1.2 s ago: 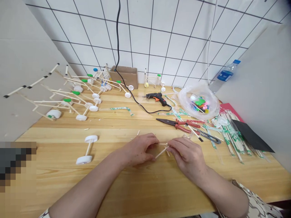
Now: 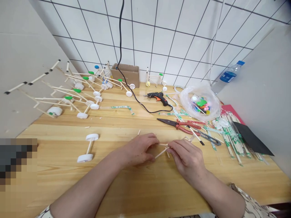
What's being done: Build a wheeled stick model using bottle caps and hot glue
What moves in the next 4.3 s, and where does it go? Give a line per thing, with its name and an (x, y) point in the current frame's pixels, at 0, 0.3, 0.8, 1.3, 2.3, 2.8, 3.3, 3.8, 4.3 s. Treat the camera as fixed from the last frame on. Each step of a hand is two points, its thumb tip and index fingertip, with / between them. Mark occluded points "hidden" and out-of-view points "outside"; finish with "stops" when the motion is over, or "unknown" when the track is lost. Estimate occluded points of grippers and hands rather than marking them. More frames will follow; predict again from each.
left hand: (155, 160)/(158, 149) (155, 160)/(159, 149) (155, 160)/(159, 148) (154, 160)/(159, 149) (154, 159)/(160, 149) (155, 160)/(159, 149) (155, 161)/(159, 149) (156, 162)/(160, 147) (156, 150)/(159, 147)
right hand: (170, 149)/(168, 147) (170, 149)/(168, 147) (170, 149)/(168, 148) (171, 149)/(167, 148) (171, 149)/(168, 148) (172, 150)/(169, 146) (172, 150)/(169, 144) (184, 146)/(183, 149) (208, 138)/(208, 127)

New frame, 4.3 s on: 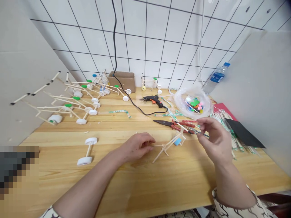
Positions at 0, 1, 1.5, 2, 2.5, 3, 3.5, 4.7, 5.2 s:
wooden stick frame with blue cap seat: (172, 142) (169, 140) (170, 140) (169, 140) (169, 140) (168, 139) (166, 140) stops
left hand: (152, 149)/(155, 146) (154, 150)/(156, 151) (154, 151)/(155, 153) (154, 152)/(155, 153) (154, 152)/(155, 154) (153, 150)/(154, 152) (155, 145)/(155, 146) (160, 145)/(163, 147) (160, 152)/(158, 146)
right hand: (197, 133)/(197, 123) (175, 135)/(174, 138) (175, 134)/(181, 138) (179, 137)/(183, 135) (177, 138)/(179, 139) (176, 138)/(180, 140) (170, 149)/(166, 146) (162, 147)/(163, 149) (162, 147)/(162, 147)

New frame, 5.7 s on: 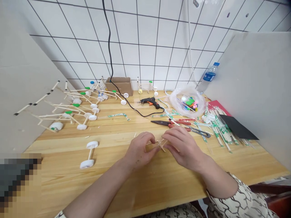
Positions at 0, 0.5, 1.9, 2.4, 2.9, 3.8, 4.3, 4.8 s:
left hand: (159, 147)/(155, 145) (162, 144)/(161, 142) (158, 143)/(157, 145) (158, 142)/(157, 143) (158, 142)/(157, 144) (159, 145)/(159, 141) (159, 144)/(160, 145) (159, 143)/(160, 145)
right hand: (168, 143)/(161, 140) (175, 137)/(172, 126) (174, 135)/(174, 135) (173, 134)/(173, 134) stops

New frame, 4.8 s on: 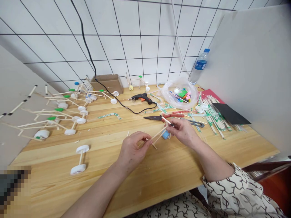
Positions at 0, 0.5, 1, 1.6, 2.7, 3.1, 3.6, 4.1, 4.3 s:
left hand: (151, 139)/(152, 141) (150, 140)/(151, 137) (151, 141)/(151, 140) (150, 141)/(151, 142) (151, 141)/(153, 140) (151, 141)/(153, 142) (151, 142)/(151, 136) (145, 137)/(146, 137) (143, 143)/(145, 142)

